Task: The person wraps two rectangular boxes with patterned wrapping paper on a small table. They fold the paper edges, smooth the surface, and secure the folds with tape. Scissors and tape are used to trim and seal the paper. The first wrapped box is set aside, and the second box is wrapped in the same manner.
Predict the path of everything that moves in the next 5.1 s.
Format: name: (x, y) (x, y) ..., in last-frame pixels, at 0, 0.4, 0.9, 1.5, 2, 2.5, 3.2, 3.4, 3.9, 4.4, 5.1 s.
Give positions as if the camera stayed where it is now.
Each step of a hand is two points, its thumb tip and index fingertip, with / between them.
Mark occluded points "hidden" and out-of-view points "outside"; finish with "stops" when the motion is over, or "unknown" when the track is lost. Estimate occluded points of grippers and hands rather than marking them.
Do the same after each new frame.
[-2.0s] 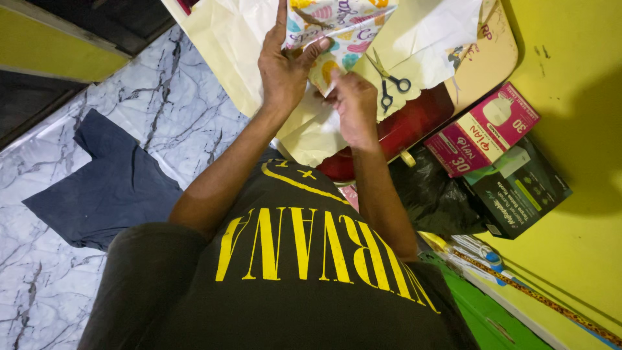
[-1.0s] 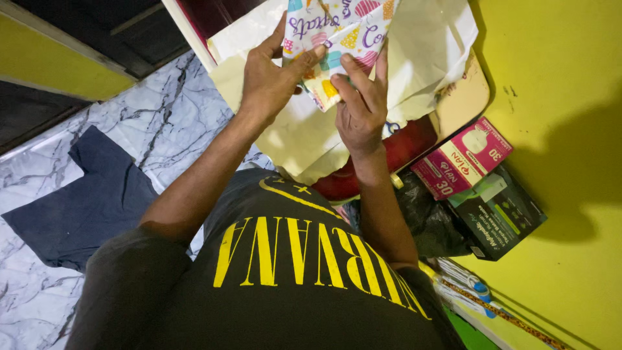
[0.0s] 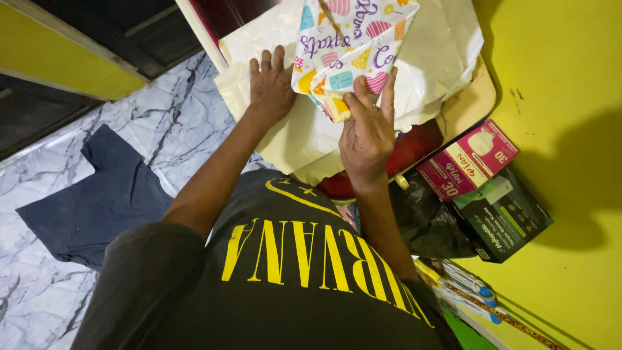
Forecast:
box in white congrats-patterned paper: (350, 51) (368, 45) (369, 31) (372, 28) (376, 15) (369, 9) (370, 15) (375, 18) (367, 39) (382, 33) (397, 33)
left hand: (294, 85)/(298, 59) (302, 75)/(300, 38) (299, 68)/(276, 8) (358, 77)/(341, 66) (364, 62)/(353, 35) (358, 41)/(344, 39) (357, 44)/(344, 43) (356, 33)/outside (358, 6)/outside (367, 25)/outside (386, 24)/outside
right hand: (357, 106)/(349, 92) (364, 96)/(364, 86) (367, 98)/(370, 84) (381, 69)/(397, 54) (379, 40)/(382, 52) (373, 50)/(386, 53) (371, 49)/(399, 49) (377, 42)/(435, 5) (385, 23)/outside (387, 14)/outside outside

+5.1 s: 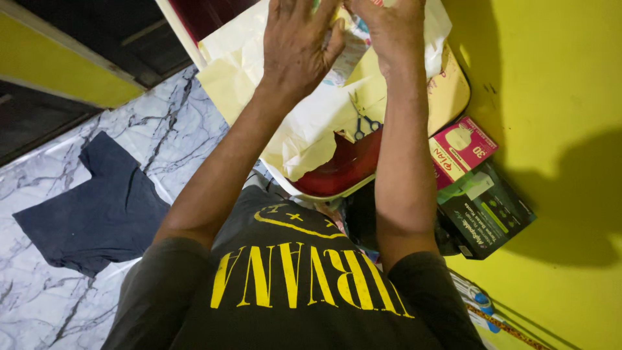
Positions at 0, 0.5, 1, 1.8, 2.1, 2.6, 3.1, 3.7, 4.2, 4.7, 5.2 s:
box in white congrats-patterned paper: (352, 34) (348, 33) (345, 6) (329, 23) (327, 26) (320, 22) (328, 28) (364, 91) (360, 114) (357, 131) (358, 131)
left hand: (337, 25)/outside (343, 25)/outside (320, 48)/(335, 9) (322, 22)/(323, 7) (319, 26)/(319, 4) (316, 32)/(305, 22) (316, 58)/(318, 41) (341, 107)/(348, 86) (345, 113)/(347, 104) (337, 106)/(340, 91) (337, 106)/(340, 90)
right hand: outside (358, 2)/outside (347, 40)/(358, 18) (335, 47)/(347, 48) (332, 53)/(344, 50) (329, 54)/(336, 48) (336, 54)/(387, 35) (419, 104)/(424, 104) (429, 207)/(433, 204) (396, 206)/(405, 205) (391, 203)/(396, 205)

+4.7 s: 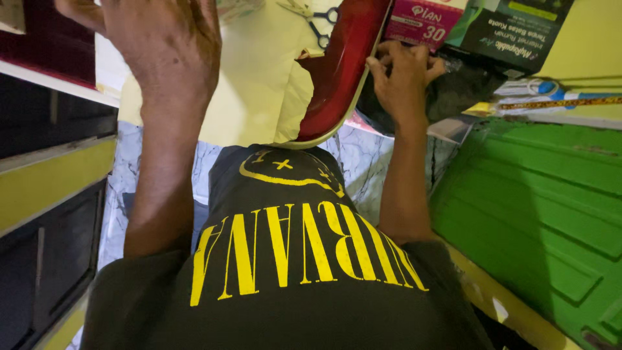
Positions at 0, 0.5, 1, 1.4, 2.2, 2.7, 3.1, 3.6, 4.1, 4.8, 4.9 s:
box in white congrats-patterned paper: (236, 8) (235, 9) (212, 3) outside outside outside outside outside outside outside outside
small roll of clear yellowish tape: (380, 66) (378, 66) (377, 51) outside outside outside outside outside outside outside outside
left hand: outside outside (171, 10)/outside outside (203, 1)/outside (197, 6)/outside stops
right hand: (368, 64)/(378, 55) (365, 65)/(373, 63) (362, 49)/(370, 45) outside outside outside outside outside outside outside outside

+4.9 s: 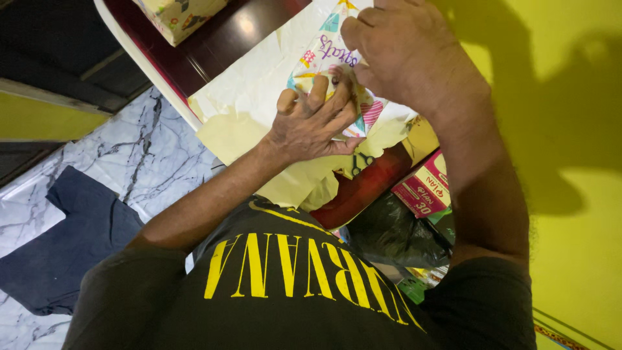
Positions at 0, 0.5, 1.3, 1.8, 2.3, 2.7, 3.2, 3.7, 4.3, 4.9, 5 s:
box in white congrats-patterned paper: (342, 70) (344, 67) (358, 73) (365, 100) (380, 112) (362, 107) stops
blue-handled scissors: (360, 160) (360, 160) (360, 160) (360, 160) (368, 160) (365, 161) (427, 141) (407, 100) (396, 93) stops
small roll of clear yellowish tape: (362, 51) (367, 50) (368, 47) (368, 55) (368, 62) (367, 68) (367, 48) (373, 37) (375, 42) stops
left hand: (363, 135)/(345, 96) (362, 135)/(346, 75) (359, 133)/(343, 78) (358, 140)/(352, 79) (373, 146)/(366, 81) (359, 83)/(344, 72) (376, 56)/(359, 47) (379, 50)/(363, 40) (379, 63)/(364, 56) (383, 64)/(368, 63) (383, 61)/(364, 62)
right hand: (355, 67)/(364, 44) (369, 71)/(369, 40) (384, 139)/(392, 127) (378, 168)/(381, 163) (372, 171)/(377, 155) (371, 174)/(373, 163) (427, 166)/(434, 147) (418, 134)/(418, 102) (408, 121)/(406, 89) stops

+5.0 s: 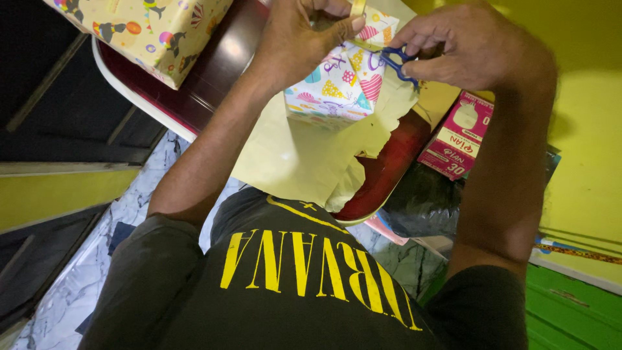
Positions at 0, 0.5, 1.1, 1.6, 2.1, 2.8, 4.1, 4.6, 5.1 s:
box in white congrats-patterned paper: (338, 76) (338, 76) (338, 76) (360, 69) (279, 91) stops
blue-handled scissors: (383, 53) (421, 102) (345, 121) stops
small roll of clear yellowish tape: (358, 8) (341, 7) (337, 37) (346, 38) (347, 42) (366, 106) (346, 173) stops
left hand: (363, 24)/(345, 30) (345, 16)/(333, 18) (345, 56)/(337, 45) (351, 61)/(340, 48) (352, 65)/(342, 57) (351, 118)/(356, 97) (335, 178)/(334, 164) (343, 172)/(339, 169) (337, 173)/(336, 169)
right hand: (406, 77)/(395, 49) (424, 121)/(430, 99) (398, 77)/(431, 45) (355, 58)/(368, 8) (372, 52)/(379, 12) (371, 109)/(381, 96) (353, 176)/(359, 167) (359, 177)/(362, 167) (353, 177)/(357, 168)

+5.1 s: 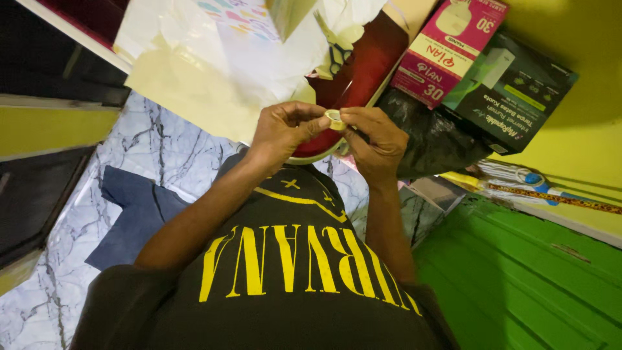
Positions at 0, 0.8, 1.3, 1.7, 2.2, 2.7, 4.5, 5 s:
box in white congrats-patterned paper: (255, 15) (255, 15) (255, 15) (255, 15) (255, 15) (255, 15) (255, 15) outside
small roll of clear yellowish tape: (335, 120) (334, 121) (336, 126) (341, 118) (362, 116) (389, 107) hidden hidden
left hand: (325, 122)/(325, 115) (323, 124)/(321, 114) (330, 128)/(325, 124) (331, 117)/(332, 109) (352, 105)/(350, 106) (359, 99)/(361, 93) outside outside
right hand: (344, 126)/(347, 116) (338, 126)/(343, 117) (342, 128)/(346, 119) (348, 125)/(352, 113) (364, 120)/(373, 112) (397, 113)/(403, 104) (363, 43)/(392, 2) outside

